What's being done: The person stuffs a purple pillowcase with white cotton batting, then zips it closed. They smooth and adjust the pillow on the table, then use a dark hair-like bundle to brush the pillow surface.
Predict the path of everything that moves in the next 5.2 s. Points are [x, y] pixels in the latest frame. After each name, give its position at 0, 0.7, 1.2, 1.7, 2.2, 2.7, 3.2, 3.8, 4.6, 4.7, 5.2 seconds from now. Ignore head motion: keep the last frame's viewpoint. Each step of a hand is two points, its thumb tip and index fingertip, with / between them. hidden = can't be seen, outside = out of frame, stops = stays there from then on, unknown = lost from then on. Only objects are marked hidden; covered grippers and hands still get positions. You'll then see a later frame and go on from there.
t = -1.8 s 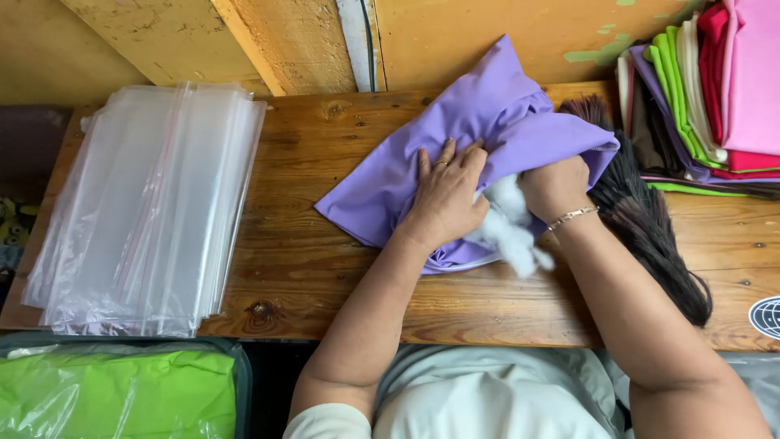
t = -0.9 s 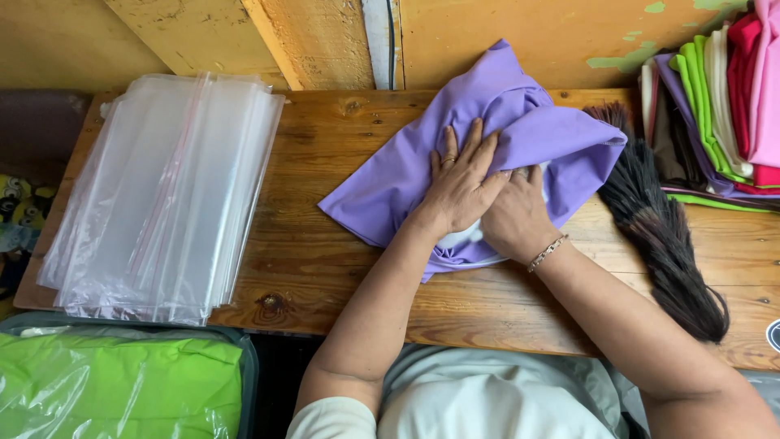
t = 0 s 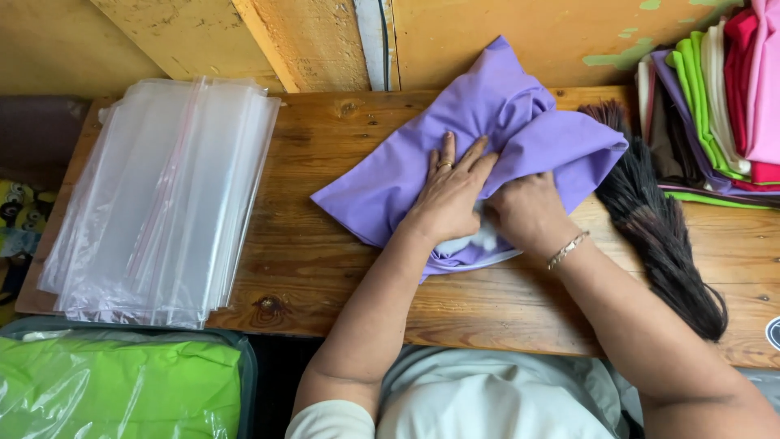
purple pillowcase: [473, 155] [470, 148] [469, 149] [474, 145] [472, 150] [475, 153] [459, 161] [462, 161] [446, 160] [446, 161] [466, 168]
clump of white cotton batting: [478, 226] [481, 221] [493, 206] [496, 194] [510, 200] [556, 189] [530, 195] [530, 184] [534, 210] [534, 210] [517, 238]
left hand: [469, 218]/[491, 158] [471, 190]/[471, 171] [485, 162]/[482, 138] [443, 170]/[459, 146] [478, 174]/[477, 138] [473, 216]/[447, 207] [495, 193]/[488, 170] [501, 174]/[473, 127] [484, 215]/[499, 196] [476, 215]/[500, 184] [506, 213]/[512, 151]
right hand: [490, 207]/[491, 203] [495, 206]/[503, 187] [517, 184]/[528, 176] [541, 170]/[542, 163] [473, 206]/[487, 184] [472, 218]/[481, 194] [446, 235]/[445, 210] [491, 224]/[503, 221] [545, 187]/[552, 118] [564, 177]/[558, 167] [525, 230]/[526, 163]

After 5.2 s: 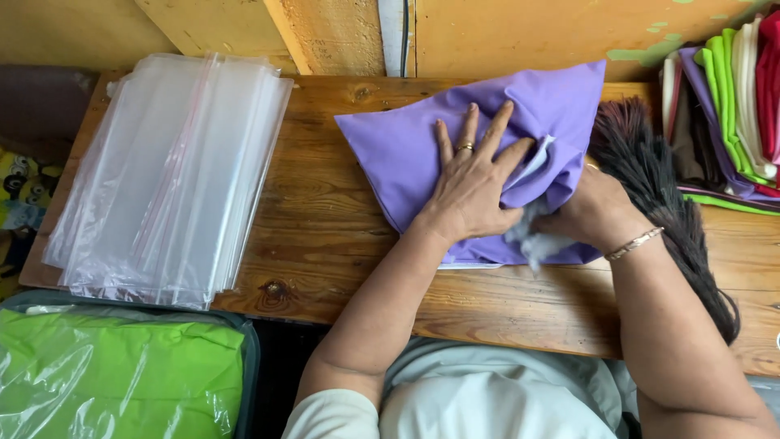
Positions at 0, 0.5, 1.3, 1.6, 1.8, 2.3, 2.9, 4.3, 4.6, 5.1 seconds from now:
purple pillowcase: [481, 161] [484, 154] [515, 126] [496, 134] [492, 134] [521, 167] [500, 175] [679, 215] stops
clump of white cotton batting: [534, 234] [501, 186] [501, 186] [501, 186] [501, 186] [501, 186] [489, 257] [714, 249] stops
left hand: [521, 209]/[531, 145] [487, 191]/[486, 119] [393, 149]/[385, 120] [454, 188]/[444, 107] [431, 169]/[448, 151] [500, 147]/[490, 120] [496, 143]/[492, 131] outside outside outside
right hand: [538, 227]/[543, 159] [563, 189]/[572, 149] [683, 160]/[688, 133] [581, 202]/[611, 120] [595, 168]/[593, 148] [516, 246]/[519, 222] [479, 250]/[477, 238] outside [697, 380]/[739, 388] [670, 419]/[682, 420]

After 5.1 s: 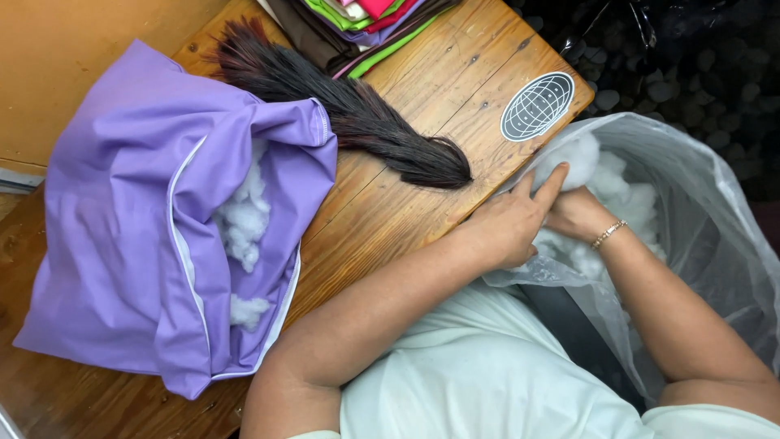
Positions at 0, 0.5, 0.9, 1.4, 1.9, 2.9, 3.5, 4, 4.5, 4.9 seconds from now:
clump of white cotton batting: hidden [573, 216] [563, 212] [550, 215] [587, 190] [570, 216] [548, 220] [583, 187] [652, 217] [713, 234]
translucent plastic bag of stuffing: [640, 250] [636, 253] [630, 248] [632, 231] [624, 231] [639, 243] [640, 245] [636, 247] [629, 270] [611, 306]
left hand: [531, 251]/[560, 165] [506, 227]/[498, 236] [500, 240]/[492, 244] [524, 240]/[527, 238] [528, 237]/[525, 227] [517, 236]/[527, 235] [537, 241]/[528, 228] [569, 208]/[572, 157] [549, 209]/[553, 179] [565, 218]/[583, 207]
right hand: [535, 219]/[546, 209] [608, 184]/[623, 163] [592, 190]/[576, 189] [538, 210]/[538, 218] [585, 192]/[588, 199] [588, 171]/[570, 175] [532, 253]/[515, 201] [530, 217]/[522, 171] [610, 208]/[605, 170] [620, 200]/[641, 186]

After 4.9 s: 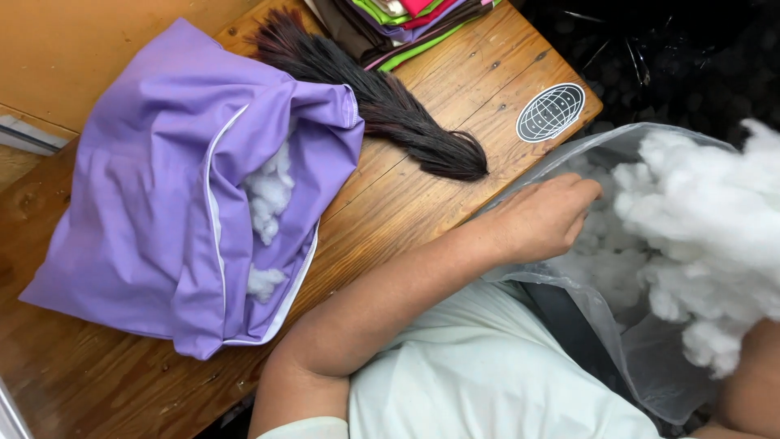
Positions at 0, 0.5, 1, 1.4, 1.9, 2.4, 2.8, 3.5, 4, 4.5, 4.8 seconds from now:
purple pillowcase: [195, 193] [195, 193] [203, 179] [150, 205] [166, 194] [202, 173] [211, 186] [212, 183] [208, 183] [208, 184] [193, 189]
clump of white cotton batting: [707, 232] [547, 254] [320, 285] [56, 322] [160, 240] [64, 292] [205, 223] [153, 292] [82, 356] stops
translucent plastic bag of stuffing: [622, 274] [464, 269] stops
left hand: [572, 213]/[589, 205] [442, 228]/[453, 188] [255, 252]/[168, 207] [91, 206]/[73, 159] [144, 231]/[93, 182] [188, 214]/[129, 165] [240, 243]/[197, 174] [251, 236]/[242, 178] [256, 239]/[212, 169] [213, 248]/[228, 206] [189, 255]/[192, 232]

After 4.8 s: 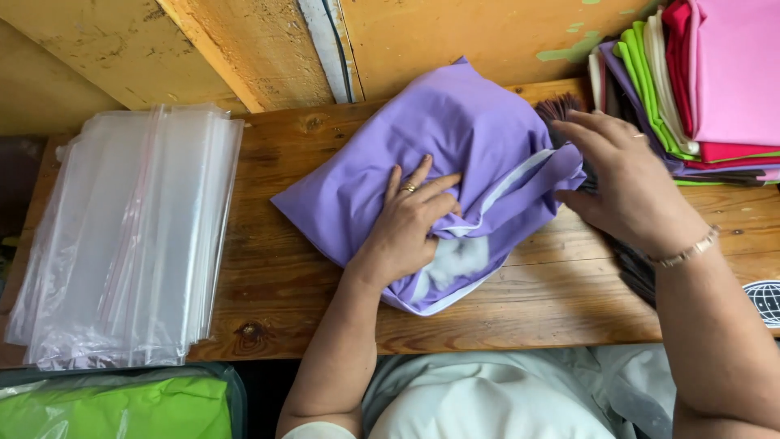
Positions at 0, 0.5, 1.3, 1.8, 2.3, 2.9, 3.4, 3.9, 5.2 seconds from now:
purple pillowcase: [429, 183] [429, 178] [453, 174] [450, 188] [429, 193] [360, 195] [371, 196] [379, 186] [380, 200]
left hand: [433, 233]/[453, 220] [379, 210]/[400, 190] [351, 264]/[353, 252] [351, 277]/[345, 263] [380, 274]/[378, 262] [389, 307]/[381, 279] [438, 293]/[430, 265] [363, 278]/[377, 249] [497, 134]/[511, 133]
right hand: [558, 195]/[551, 141] [566, 234]/[564, 211] [638, 192]/[638, 170] [621, 240]/[615, 223] [488, 194]/[531, 109] [449, 154]/[462, 87] [497, 273]/[500, 285] [474, 255]/[460, 237] [501, 145]/[498, 141]

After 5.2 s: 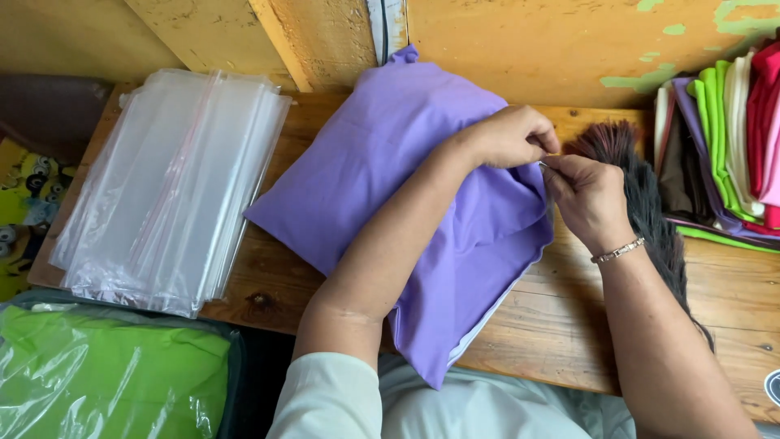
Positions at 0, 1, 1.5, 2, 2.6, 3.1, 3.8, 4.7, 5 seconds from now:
purple pillowcase: [408, 201] [394, 204] [388, 214] [406, 205] [478, 253] [470, 242] [491, 225] [497, 245] [475, 256]
left hand: [541, 157]/[555, 158] [494, 109]/[482, 123] [508, 113]/[499, 108] [386, 187]/[349, 154] [432, 232]/[437, 186] [442, 241]/[428, 224] [465, 260]/[456, 232] [455, 240]/[420, 233] [449, 226]/[421, 166]
right hand: [542, 169]/[540, 165] [530, 252]/[528, 259] [490, 377]/[495, 384] [454, 313]/[451, 302] [448, 327]/[460, 256] [466, 260]/[450, 210] [503, 220]/[506, 197] [536, 198]/[538, 181] [549, 268]/[565, 228]

